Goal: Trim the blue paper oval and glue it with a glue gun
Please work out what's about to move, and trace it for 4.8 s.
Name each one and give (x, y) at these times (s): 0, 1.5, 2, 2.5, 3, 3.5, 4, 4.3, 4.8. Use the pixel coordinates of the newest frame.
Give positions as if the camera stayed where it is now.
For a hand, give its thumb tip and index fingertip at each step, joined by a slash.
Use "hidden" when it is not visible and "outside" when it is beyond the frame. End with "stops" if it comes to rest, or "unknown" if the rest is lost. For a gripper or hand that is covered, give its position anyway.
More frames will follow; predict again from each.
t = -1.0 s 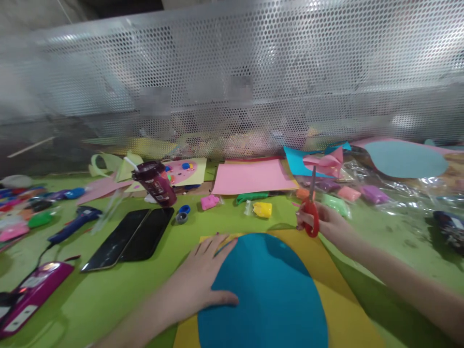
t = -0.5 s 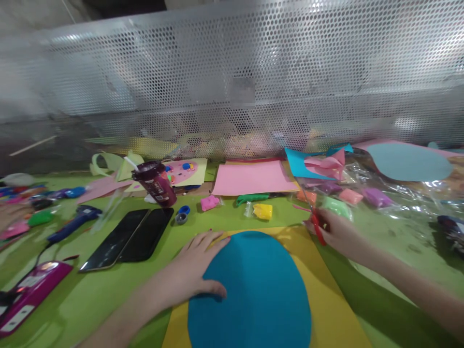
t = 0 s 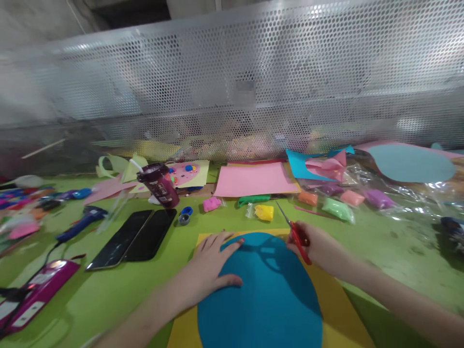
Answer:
blue paper oval: (259, 294) (247, 285) (247, 287) stops
red-handled scissors: (294, 232) (315, 250) stops
left hand: (242, 279)/(243, 241) (223, 230)/(222, 236) (222, 230)/(222, 236) (222, 230)/(223, 236) (222, 231)/(223, 236) (222, 232)/(223, 236) (223, 232)/(223, 236) (223, 232)/(223, 237) (223, 233)/(220, 238)
right hand: (289, 247)/(290, 238) (313, 255)/(313, 259) (315, 257)/(311, 257) (313, 260)/(312, 260) (314, 259)/(310, 261) (314, 260)/(313, 262) (315, 262)/(312, 262) stops

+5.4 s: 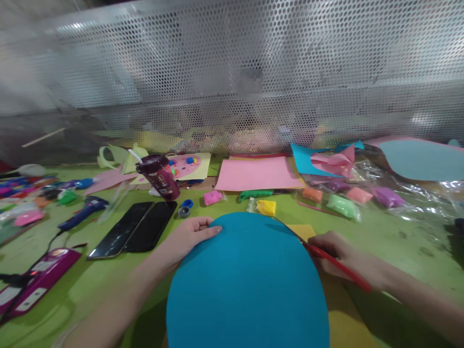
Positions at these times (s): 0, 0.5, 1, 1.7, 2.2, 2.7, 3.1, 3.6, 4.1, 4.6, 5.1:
blue paper oval: (248, 287) (245, 287) (243, 287) (239, 285) (265, 297) (269, 237) (244, 252) (248, 285) (251, 258) (241, 273) (244, 276)
red-handled scissors: (320, 252) (319, 253) (318, 253) (320, 240) (307, 260) (340, 232) (337, 223) (313, 245) (322, 238) (320, 247) (319, 258)
left hand: (223, 227)/(220, 232) (222, 226)/(218, 232) (221, 226)/(218, 232) (219, 224)/(217, 229) (243, 253)/(235, 263) (235, 240)/(241, 229) (221, 222)/(222, 211) (231, 235)/(230, 238) (218, 215)/(220, 216) (216, 216)/(216, 219) (218, 220)/(218, 220)
right hand: (315, 262)/(314, 263) (313, 264)/(322, 268) (309, 264)/(328, 269) (306, 245)/(323, 254) (295, 271)/(299, 267) (311, 227)/(313, 233) (318, 218)/(317, 228) (296, 260)/(292, 248) (298, 238)/(306, 243) (307, 257)/(322, 260) (310, 269)/(313, 269)

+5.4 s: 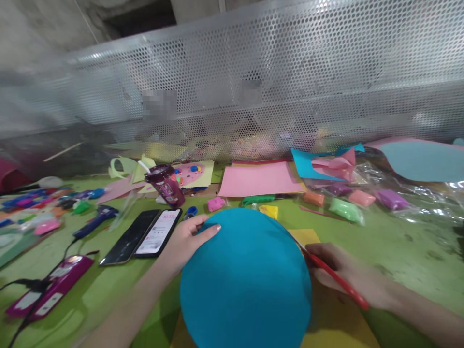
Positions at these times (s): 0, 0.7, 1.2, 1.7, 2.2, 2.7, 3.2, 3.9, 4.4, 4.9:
blue paper oval: (246, 281) (247, 282) (247, 283) (246, 282) (244, 282) (243, 283) (245, 286) (246, 287) (244, 287) (244, 298)
left hand: (220, 226)/(221, 226) (221, 225)/(222, 226) (220, 226)/(222, 227) (221, 225)/(222, 225) (220, 225)/(221, 228) (220, 226)/(221, 227) (222, 229)/(223, 229) (222, 229)/(222, 229) (222, 229)/(222, 230) (229, 240)/(224, 246)
right hand: (310, 276)/(310, 276) (310, 278)/(312, 276) (310, 275)/(305, 273) (305, 272)/(306, 275) (306, 275)/(316, 280) (307, 275)/(322, 279) (311, 282)/(322, 281) (310, 280)/(314, 283) (310, 279)/(323, 285) (300, 273)/(314, 276)

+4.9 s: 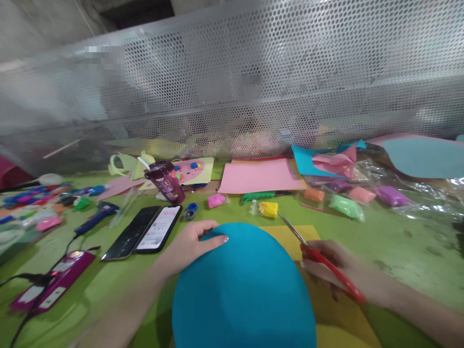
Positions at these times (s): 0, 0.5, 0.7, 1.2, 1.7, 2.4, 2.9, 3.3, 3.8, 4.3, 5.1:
blue paper oval: (244, 292) (255, 288) (250, 283) (246, 283) stops
left hand: (229, 235)/(224, 241) (233, 240)/(233, 240) (226, 231)/(226, 236) (224, 229)/(226, 230) (221, 226)/(225, 223) (222, 228)/(225, 226) (222, 227)/(225, 222) stops
right hand: (299, 268)/(313, 271) (293, 262)/(305, 269) (298, 258)/(314, 262) (308, 274)/(319, 273) (311, 276)/(321, 276) (310, 275)/(318, 277) (312, 277)/(319, 278) (311, 276)/(321, 278) (309, 273)/(320, 276) (308, 272)/(317, 277) (306, 277)/(315, 278)

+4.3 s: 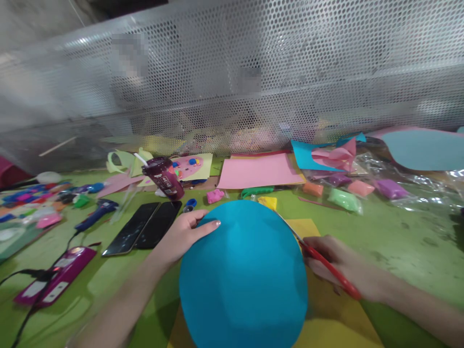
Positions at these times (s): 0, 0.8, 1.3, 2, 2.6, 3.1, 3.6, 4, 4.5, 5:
blue paper oval: (244, 276) (245, 276) (244, 277) (245, 277) (243, 277) (242, 277) (241, 277) (243, 282) (243, 285) (243, 287)
left hand: (220, 221)/(224, 215) (221, 221)/(224, 217) (221, 221)/(225, 216) (221, 221)/(224, 215) (220, 221)/(224, 215) (220, 221)/(223, 214) (219, 221)/(223, 215) (223, 225)/(225, 227) (224, 229)/(224, 235) (225, 229)/(224, 235)

